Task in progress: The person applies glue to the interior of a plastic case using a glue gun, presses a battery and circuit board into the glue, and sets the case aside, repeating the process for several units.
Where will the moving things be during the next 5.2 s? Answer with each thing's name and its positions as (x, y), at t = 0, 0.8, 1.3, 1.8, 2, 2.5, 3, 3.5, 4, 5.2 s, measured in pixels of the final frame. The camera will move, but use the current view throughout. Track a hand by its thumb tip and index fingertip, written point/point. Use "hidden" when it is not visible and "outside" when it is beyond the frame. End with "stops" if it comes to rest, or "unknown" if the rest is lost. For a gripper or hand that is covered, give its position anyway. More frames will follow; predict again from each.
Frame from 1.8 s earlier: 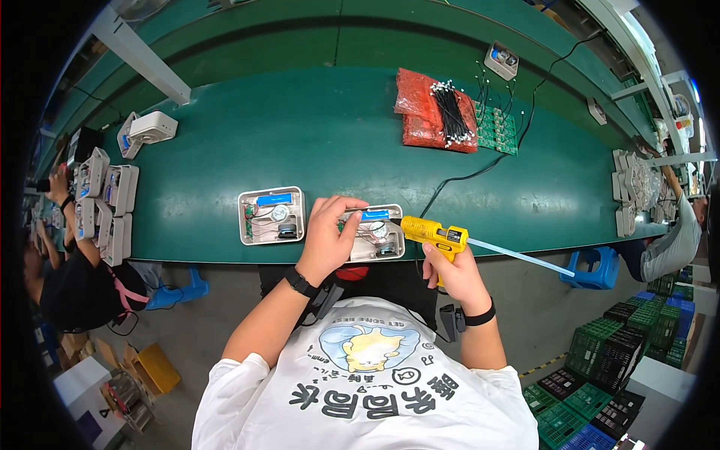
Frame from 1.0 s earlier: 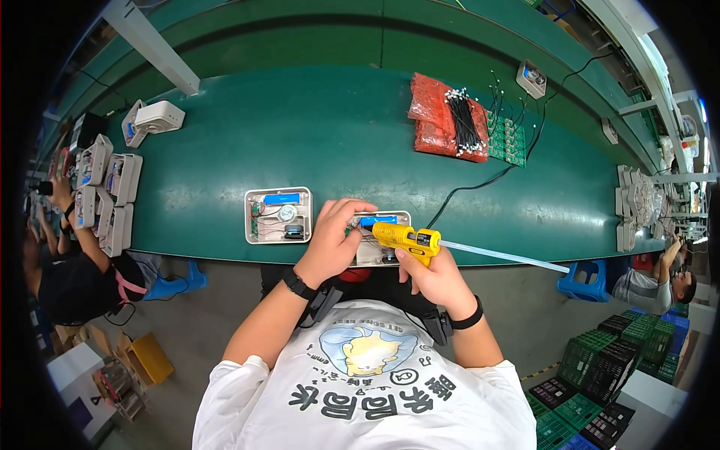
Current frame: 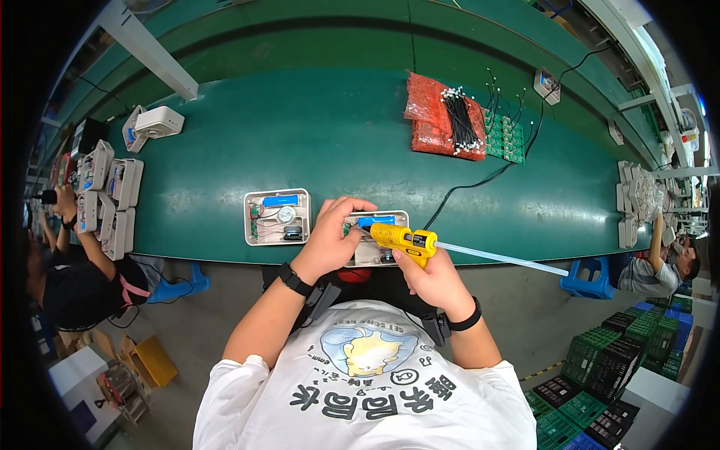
yellow hot glue gun: (405, 240) (475, 217) (470, 218) (470, 214) (472, 216) (423, 229) (352, 219) (393, 228) (388, 233) (393, 237)
white plastic case with electronics: (377, 237) (378, 251) (291, 29) stops
white plastic case with electronics: (277, 217) (277, 217) (277, 217) (318, 233) (321, 233) (322, 234) (320, 238) (320, 238) (320, 238) (327, 237)
blue cylindrical battery: (280, 200) (280, 200) (280, 200) (318, 217) (323, 216) (317, 215) (281, 196) (309, 215) (320, 214) (328, 221)
left hand: (353, 229)/(371, 208) (357, 238)/(355, 185) (298, 205)/(279, 138) (315, 248)/(311, 211) (315, 228)/(312, 211) (316, 219)/(313, 214) (296, 207)/(293, 197) (309, 218)/(309, 206) (319, 219)/(319, 208) (322, 219)/(315, 214)
right hand: (396, 254)/(392, 251) (464, 225)/(452, 222) (462, 226)/(452, 226) (463, 225)/(453, 223) (463, 227)/(454, 224) (419, 240)/(409, 240) (347, 239)/(345, 241) (380, 241)/(375, 237) (381, 249)/(382, 250) (386, 252)/(380, 244)

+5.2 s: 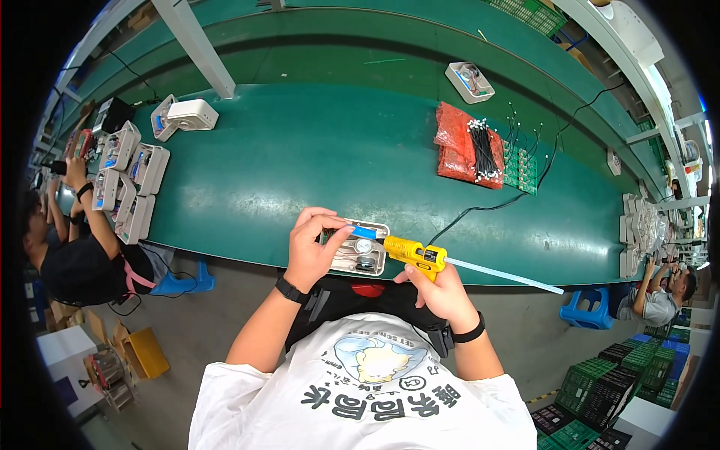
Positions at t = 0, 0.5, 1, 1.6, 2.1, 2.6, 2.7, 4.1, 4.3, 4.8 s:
yellow hot glue gun: (415, 254) (422, 251) (415, 248) (418, 253) (391, 252) (395, 244) (384, 243) hidden (454, 236) (456, 234)
white plastic case with electronics: (357, 247) (359, 247) (358, 250) (355, 248) (347, 249) (345, 248) (345, 248) (346, 9) stops
white plastic case with electronics: (164, 118) (164, 118) (164, 118) (164, 118) (164, 118) (164, 118) (164, 118) (164, 118) (164, 118) (180, 116)
white plastic case with electronics: (192, 115) (192, 115) (192, 115) (192, 115) (192, 115) (192, 115) (192, 115) (210, 137) (215, 146) (215, 146)
blue cylindrical battery: hidden hidden hidden hidden hidden hidden hidden (150, 124) (150, 124) (184, 126)
blue cylindrical battery: hidden hidden hidden hidden hidden hidden hidden (198, 130) (201, 148) (201, 148)
left hand: (349, 231)/(344, 225) (346, 228)/(341, 224) (348, 236)/(350, 226) (348, 235)/(352, 226) (336, 245)/(354, 224) (332, 242)/(346, 225) (329, 240)/(342, 225) (193, 166)/(189, 153) (195, 164)/(192, 153) (197, 117)/(200, 111)
right hand: (408, 267)/(401, 259) (410, 264)/(403, 253) (407, 261)/(403, 256) (408, 267)/(405, 261) (383, 266)/(378, 262) (387, 261)/(382, 257) (378, 259)/(373, 252) unknown

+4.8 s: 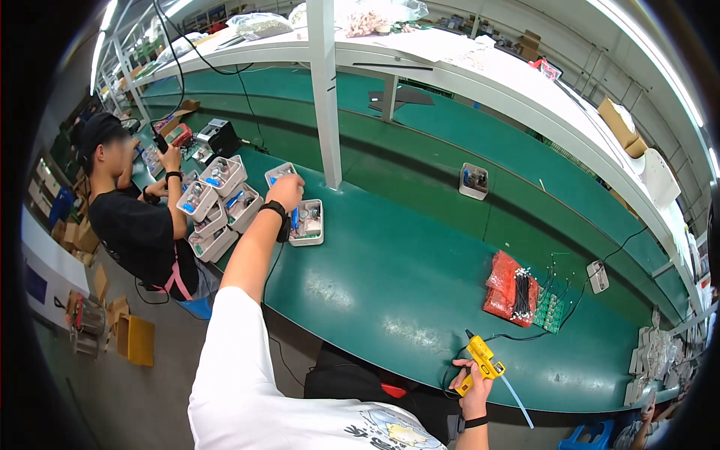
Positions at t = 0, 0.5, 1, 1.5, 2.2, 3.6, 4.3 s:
yellow hot glue gun: (484, 358) (482, 357) (480, 357) (483, 360) (490, 360) (462, 374) (469, 379)
white plastic case with electronics: (282, 179) (302, 189) (402, 278) (422, 334) (422, 358) (426, 366) (426, 366)
white plastic case with electronics: (306, 222) (307, 228) (352, 305) (359, 315) (362, 323) stops
blue cylindrical battery: (299, 199) (347, 231) (406, 269) (441, 325) (446, 349) stops
left hand: (296, 188)/(299, 184) (306, 208)/(313, 200) (366, 300)/(374, 300) (394, 347)/(410, 330) (418, 347)/(413, 342) (416, 345)/(419, 338) (421, 353)/(425, 347)
right hand: (476, 364)/(467, 362) (475, 363)/(466, 361) (471, 364)/(461, 362) (473, 367)/(465, 363) (482, 367)/(474, 365) (451, 381)/(444, 375) (460, 387)/(454, 384)

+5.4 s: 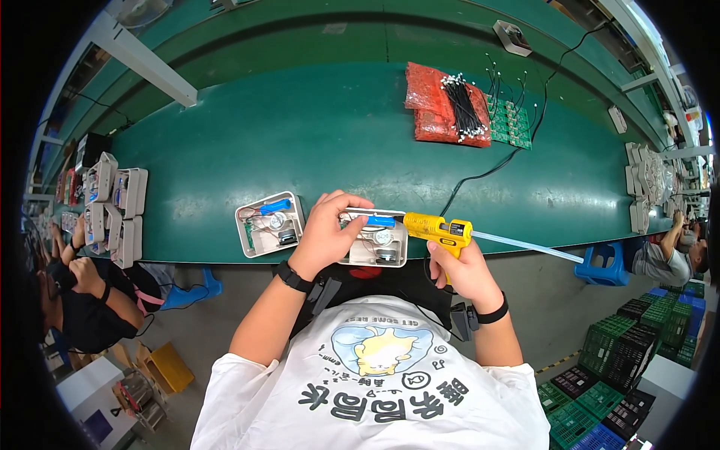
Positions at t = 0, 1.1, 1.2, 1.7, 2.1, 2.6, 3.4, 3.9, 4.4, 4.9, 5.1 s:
yellow hot glue gun: (439, 229) (413, 239) (410, 239) (411, 241) (424, 241) (418, 241) (472, 213) (469, 210) (458, 211) stops
white plastic case with electronics: (375, 237) (371, 243) (371, 243) (369, 240) (352, 235) (350, 233) (298, 178) (272, 22) stops
white plastic case with electronics: (270, 224) (270, 224) (270, 224) (270, 224) (270, 224) (270, 224) (270, 224) (270, 224) (323, 232) (337, 238) (333, 237)
blue cylindrical battery: (379, 222) (343, 230) (341, 230) (338, 214) (299, 192) (314, 201) (267, 148) (252, 23) stops
blue cylindrical battery: (274, 206) (274, 206) (274, 206) (274, 206) (274, 206) (274, 206) (274, 206) (274, 206) (327, 212) (349, 223) (344, 218)
left hand: (363, 220)/(367, 208) (350, 231)/(368, 215) (348, 234)/(368, 215) (346, 237)/(360, 214) (367, 263)/(359, 227) (367, 276)/(360, 243) (346, 226)/(334, 182) (276, 240)/(266, 174) (317, 242)/(312, 214) (350, 228)/(349, 220) (346, 225)/(344, 216)
right hand: (430, 246)/(424, 242) (405, 257)/(399, 251) (402, 258)/(396, 254) (406, 258)/(402, 251) (415, 255)/(414, 241) (406, 256)/(407, 246) (460, 227)/(450, 224) (465, 220)/(455, 222) (452, 224)/(443, 225) stops

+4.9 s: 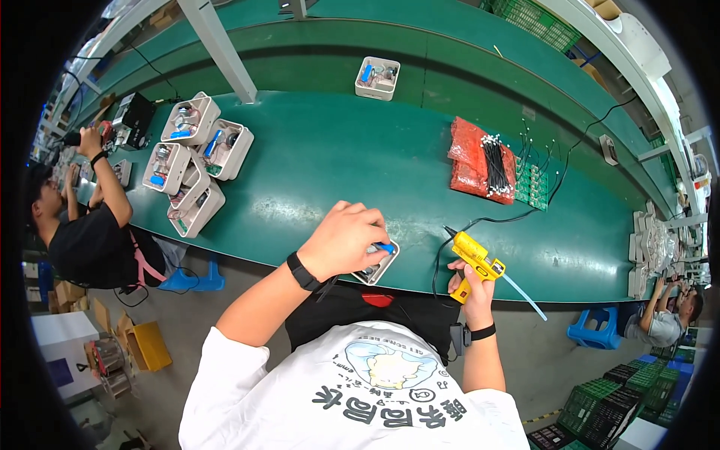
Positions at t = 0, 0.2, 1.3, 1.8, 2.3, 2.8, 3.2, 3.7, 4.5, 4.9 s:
yellow hot glue gun: (476, 256) (474, 256) (407, 255) (379, 255) (421, 256) (422, 262) (418, 253) (417, 262) (388, 257) (392, 259)
white plastic case with electronics: (371, 258) (368, 256) (360, 255) (360, 255) (360, 255) (360, 255) (356, 253) (353, 256) (351, 256) (347, 257)
blue cylindrical battery: (384, 247) (381, 242) (326, 229) (334, 228) (357, 232) (363, 239) (359, 238) (359, 240) (352, 240) (350, 241)
left hand: (382, 252)/(382, 245) (379, 248)/(379, 241) (333, 239)/(323, 219) (334, 236)/(335, 219) (356, 238)/(354, 228) (361, 246)/(354, 235) (354, 235)/(348, 224) (346, 239)/(351, 230) (331, 246)/(349, 231) (331, 247)/(348, 232)
right hand: (467, 265)/(458, 265) (466, 266)/(458, 264) (395, 269)/(392, 259) (373, 269)/(375, 260) (409, 267)/(411, 257) (409, 274)/(411, 262) (405, 264)/(406, 255) (405, 273)/(409, 264) (379, 268)/(379, 258) (381, 269)/(382, 259)

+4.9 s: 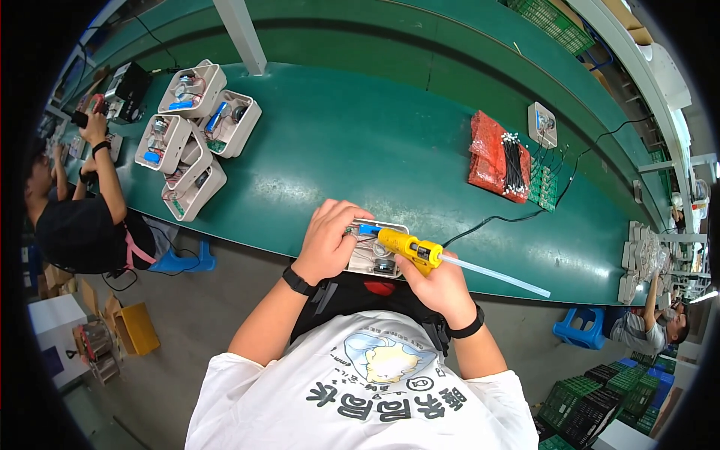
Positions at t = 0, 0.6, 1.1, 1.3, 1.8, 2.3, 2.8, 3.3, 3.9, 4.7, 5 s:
yellow hot glue gun: (411, 249) (470, 241) (473, 238) (472, 238) (471, 239) (475, 240) (476, 244) (476, 244) (478, 244) (479, 260) (473, 252)
white plastic case with electronics: (376, 247) (347, 141) (449, 14) stops
white plastic case with electronics: (162, 143) (162, 143) (166, 137) (168, 135) (165, 137) (366, 224) (426, 261) (426, 261) (426, 261) (463, 265) (449, 262)
white plastic case with electronics: (191, 91) (191, 91) (191, 91) (191, 91) (191, 92) (305, 177) (332, 181) (398, 201) (398, 185) stops
blue cylindrical battery: (372, 229) (335, 130) hidden hidden hidden hidden hidden hidden hidden hidden hidden
left hand: (348, 233)/(366, 218) (317, 162)/(322, 140) (188, 102)/(168, 87) (178, 105)/(154, 120) (176, 103)/(160, 113) (316, 183)/(328, 148) (322, 217)/(342, 152) (368, 232)/(395, 203) (383, 213)/(393, 184) (387, 247)/(382, 240) (387, 243)/(387, 234)
right hand: (400, 259)/(399, 248) (459, 249)/(455, 237) (464, 247)/(459, 236) (464, 245)/(457, 238) (463, 247)/(456, 243) (467, 249)/(460, 246) (466, 253)/(459, 251) (465, 254)/(458, 250) (466, 254)/(460, 249) (469, 274)/(461, 269) (465, 268)/(454, 268)

